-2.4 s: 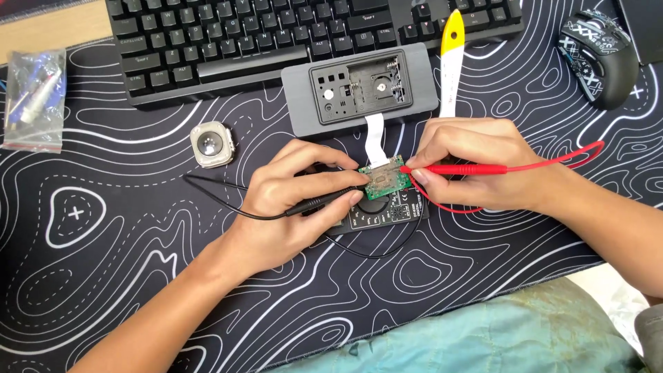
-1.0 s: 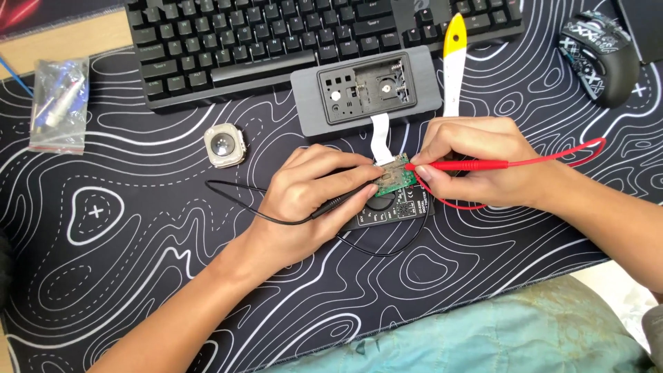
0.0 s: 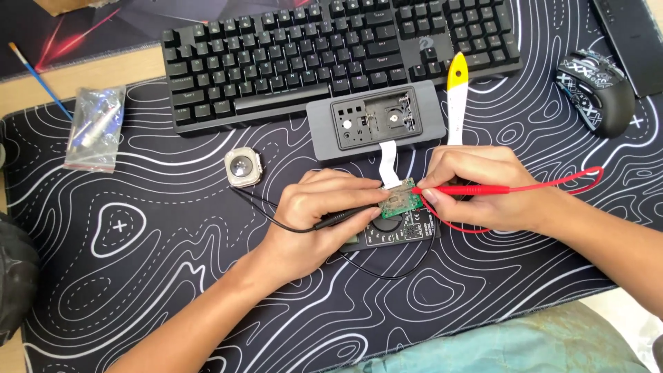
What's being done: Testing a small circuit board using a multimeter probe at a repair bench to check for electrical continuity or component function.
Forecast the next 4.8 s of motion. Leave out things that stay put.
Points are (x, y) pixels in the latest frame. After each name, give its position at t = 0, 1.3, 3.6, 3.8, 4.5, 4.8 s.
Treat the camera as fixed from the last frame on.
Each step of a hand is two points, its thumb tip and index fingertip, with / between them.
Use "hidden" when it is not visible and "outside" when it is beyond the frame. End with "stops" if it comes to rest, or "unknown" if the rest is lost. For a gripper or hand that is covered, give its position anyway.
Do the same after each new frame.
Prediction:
left hand: (378, 214)/(389, 196) (375, 217)/(379, 206) (182, 269)/(167, 271) (245, 300)/(225, 302) (378, 218)/(374, 209) (374, 222)/(375, 209)
right hand: (423, 194)/(431, 191) (422, 194)/(435, 195) (428, 195)/(434, 205) stops

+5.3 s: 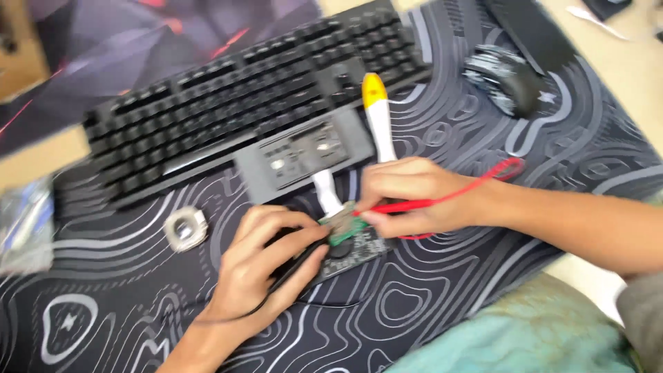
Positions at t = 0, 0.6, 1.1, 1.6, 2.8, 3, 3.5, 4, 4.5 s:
red multimeter probe: (397, 207) (395, 207) (394, 193) (396, 194) stops
black multimeter probe: (295, 264) (294, 259) (294, 260) (293, 258) (291, 253) (289, 252) (295, 252) stops

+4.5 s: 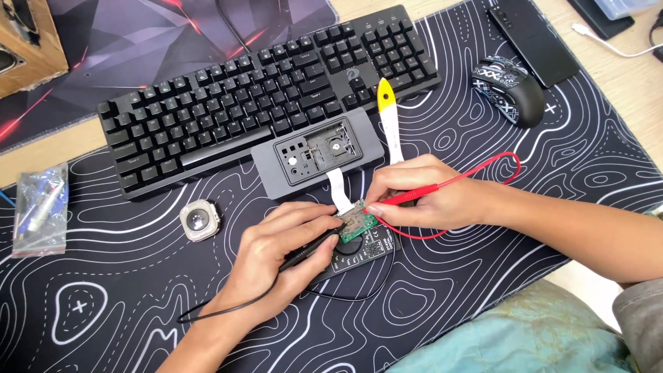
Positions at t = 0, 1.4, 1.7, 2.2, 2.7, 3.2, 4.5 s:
black multimeter probe: (307, 251) (308, 261) stops

